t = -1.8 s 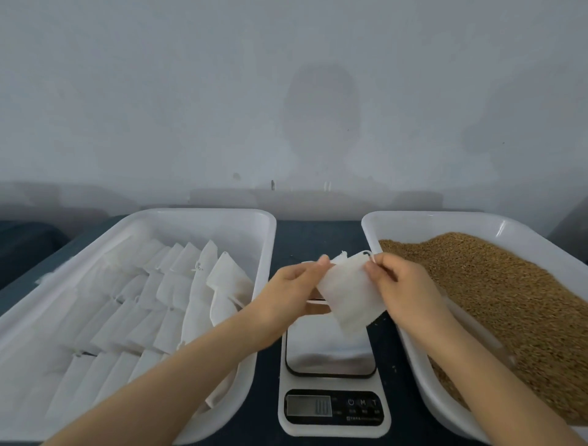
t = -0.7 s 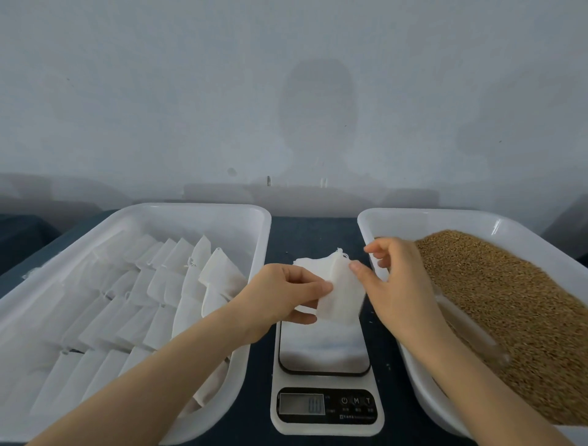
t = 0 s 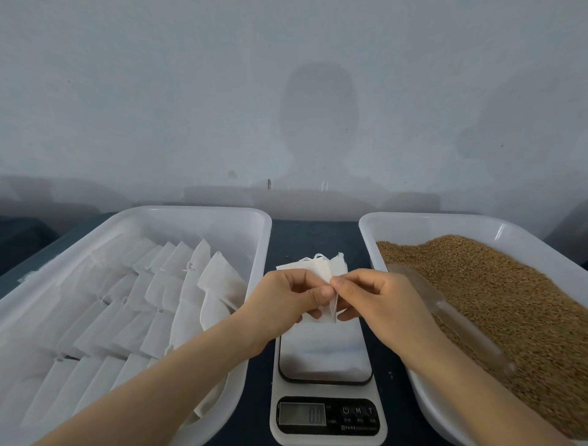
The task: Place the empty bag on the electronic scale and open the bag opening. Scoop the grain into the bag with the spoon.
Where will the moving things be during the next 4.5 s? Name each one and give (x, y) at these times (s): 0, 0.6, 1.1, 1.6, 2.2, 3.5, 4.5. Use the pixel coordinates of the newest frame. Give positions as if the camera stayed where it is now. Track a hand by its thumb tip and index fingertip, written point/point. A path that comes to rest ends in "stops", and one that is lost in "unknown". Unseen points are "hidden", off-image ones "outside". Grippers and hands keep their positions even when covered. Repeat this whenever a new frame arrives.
white drawstring filter bag: (322, 283) (330, 292) (338, 285) (328, 284) (334, 304) (329, 308) (330, 309)
clear plastic scoop: (443, 308) (443, 308) (443, 308) (443, 308) (443, 308) (440, 306) (460, 260)
left hand: (333, 288)/(331, 299) (331, 286)/(322, 297) (346, 291)/(347, 295) (299, 252)/(304, 266) (355, 315)/(351, 278) (354, 317)/(347, 280) (357, 320)/(351, 285)
right hand: (333, 279)/(323, 286) (340, 291)/(322, 295) (340, 283)/(333, 299) (332, 278)/(334, 296) (338, 294)/(347, 326) (451, 332)/(464, 327) (481, 279)/(474, 258)

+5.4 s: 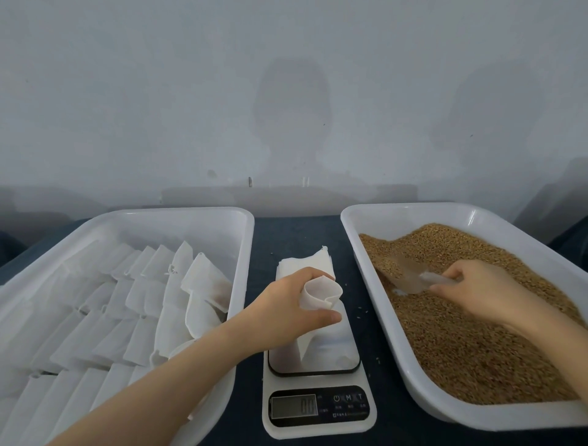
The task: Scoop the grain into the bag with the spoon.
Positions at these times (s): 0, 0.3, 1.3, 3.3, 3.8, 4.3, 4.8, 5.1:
white drawstring filter bag: (316, 303) (316, 304) (317, 307) (308, 332) (306, 329) stops
clear plastic scoop: (421, 279) (424, 279) (447, 272) (368, 259) (376, 231) (384, 203) (407, 236) (397, 262)
left hand: (344, 312)/(337, 280) (343, 313)/(337, 279) (342, 316)/(335, 273) (346, 314)/(329, 280) (336, 305)/(315, 275) (334, 299)/(312, 275) (334, 302)/(312, 277) (335, 303)/(313, 279)
right hand: (427, 286)/(439, 288) (436, 291)/(447, 295) (484, 293)/(476, 283) (401, 216)/(389, 221) unknown

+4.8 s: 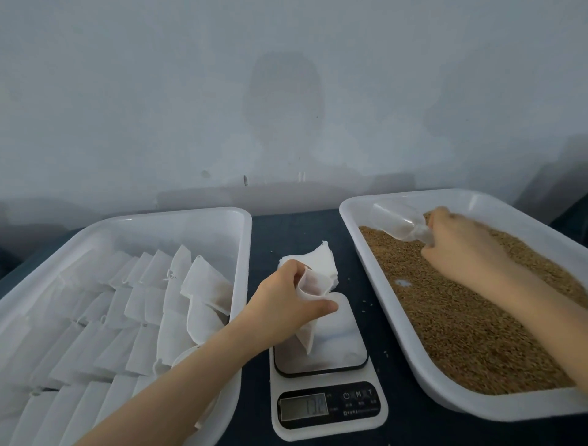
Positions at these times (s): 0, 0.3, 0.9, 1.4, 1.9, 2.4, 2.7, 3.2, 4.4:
clear plastic scoop: (409, 226) (399, 253) (407, 256) (407, 253) (400, 238) (376, 228) (377, 231) (376, 242) (368, 238)
right hand: (428, 248)/(432, 232) (417, 276)/(416, 254) (408, 268)/(418, 263) (408, 258)/(418, 267) (400, 256)/(412, 248) (407, 241)/(398, 216) (414, 233)/(397, 213) (408, 230)/(390, 219) (408, 210)/(379, 206)

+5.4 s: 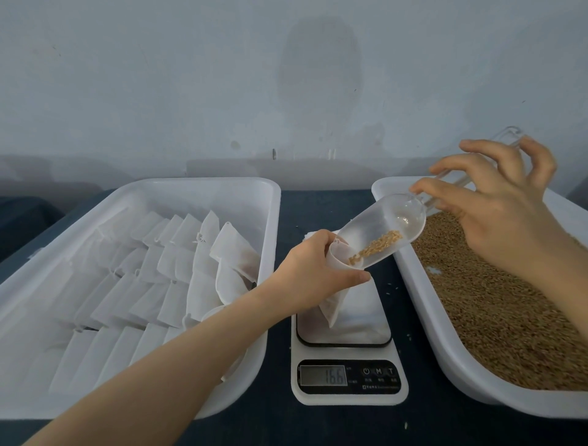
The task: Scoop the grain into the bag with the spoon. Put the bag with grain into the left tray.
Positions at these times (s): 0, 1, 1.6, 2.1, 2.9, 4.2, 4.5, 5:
white drawstring filter bag: (335, 296) (335, 295) (336, 294) (336, 293) (346, 262) (344, 274) stops
clear plastic scoop: (406, 216) (410, 206) (446, 244) (428, 240) stops
left hand: (372, 268)/(347, 238) (369, 265)/(347, 242) (369, 264)/(347, 241) (370, 264)/(347, 241) (319, 236)/(323, 240) (332, 254)/(334, 241) (333, 260)/(333, 241) (338, 262)/(335, 240)
right hand: (455, 189)/(422, 185) (469, 178)/(434, 170) (450, 256)/(465, 259) (398, 224)/(390, 218) (359, 244)/(356, 218) (356, 259)/(350, 238) (356, 259)/(350, 238) (353, 265)/(349, 238)

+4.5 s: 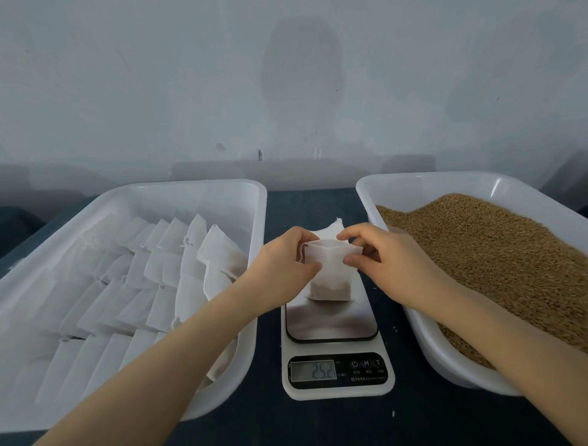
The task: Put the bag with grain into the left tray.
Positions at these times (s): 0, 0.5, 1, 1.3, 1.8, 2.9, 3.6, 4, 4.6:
white drawstring filter bag: (331, 271) (329, 271) (330, 271) (330, 271) (328, 274) (331, 274) (234, 211) (225, 219) (225, 219)
white drawstring filter bag: (327, 234) (327, 234) (327, 234) (327, 234) (327, 234) (327, 234) (327, 234) (327, 234) (340, 241)
left hand: (319, 258)/(319, 239) (324, 260)/(321, 238) (325, 260)/(322, 240) (322, 255)/(324, 241) (312, 255)/(320, 258) (321, 250)/(310, 266) (206, 220)/(210, 226) (231, 197)/(221, 182) (316, 255)/(315, 250)
right hand: (342, 256)/(335, 236) (338, 262)/(334, 236) (336, 273)/(331, 241) (339, 268)/(332, 246) (342, 260)/(344, 266) (343, 247)/(339, 245) (356, 223)/(347, 213) (366, 219)/(354, 209) (364, 223)/(352, 214)

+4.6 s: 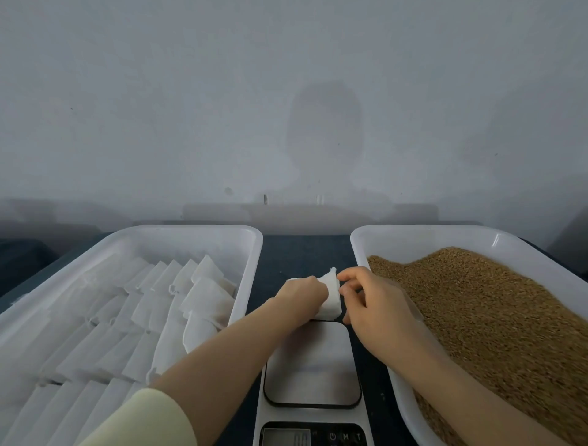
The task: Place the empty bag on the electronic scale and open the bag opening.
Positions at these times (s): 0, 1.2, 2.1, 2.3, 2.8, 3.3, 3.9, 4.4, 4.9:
white drawstring filter bag: (325, 294) (315, 259) (316, 324) (319, 334) (302, 311) (297, 323) (295, 314) (298, 312) (307, 298)
left hand: (307, 304)/(307, 299) (317, 240)/(318, 246) (322, 312)/(325, 313) (326, 329)/(328, 331) (320, 298)/(321, 305) (318, 296)/(317, 306) (318, 299)/(314, 293) (319, 301)/(309, 293) (328, 314)/(312, 307)
right hand: (348, 278)/(337, 268) (344, 276)/(338, 266) (333, 283)/(323, 286) (333, 282)/(333, 294) (320, 295)/(310, 291) (310, 302)/(301, 297) (310, 303)/(298, 295) (317, 297)/(306, 301) (333, 304)/(322, 314)

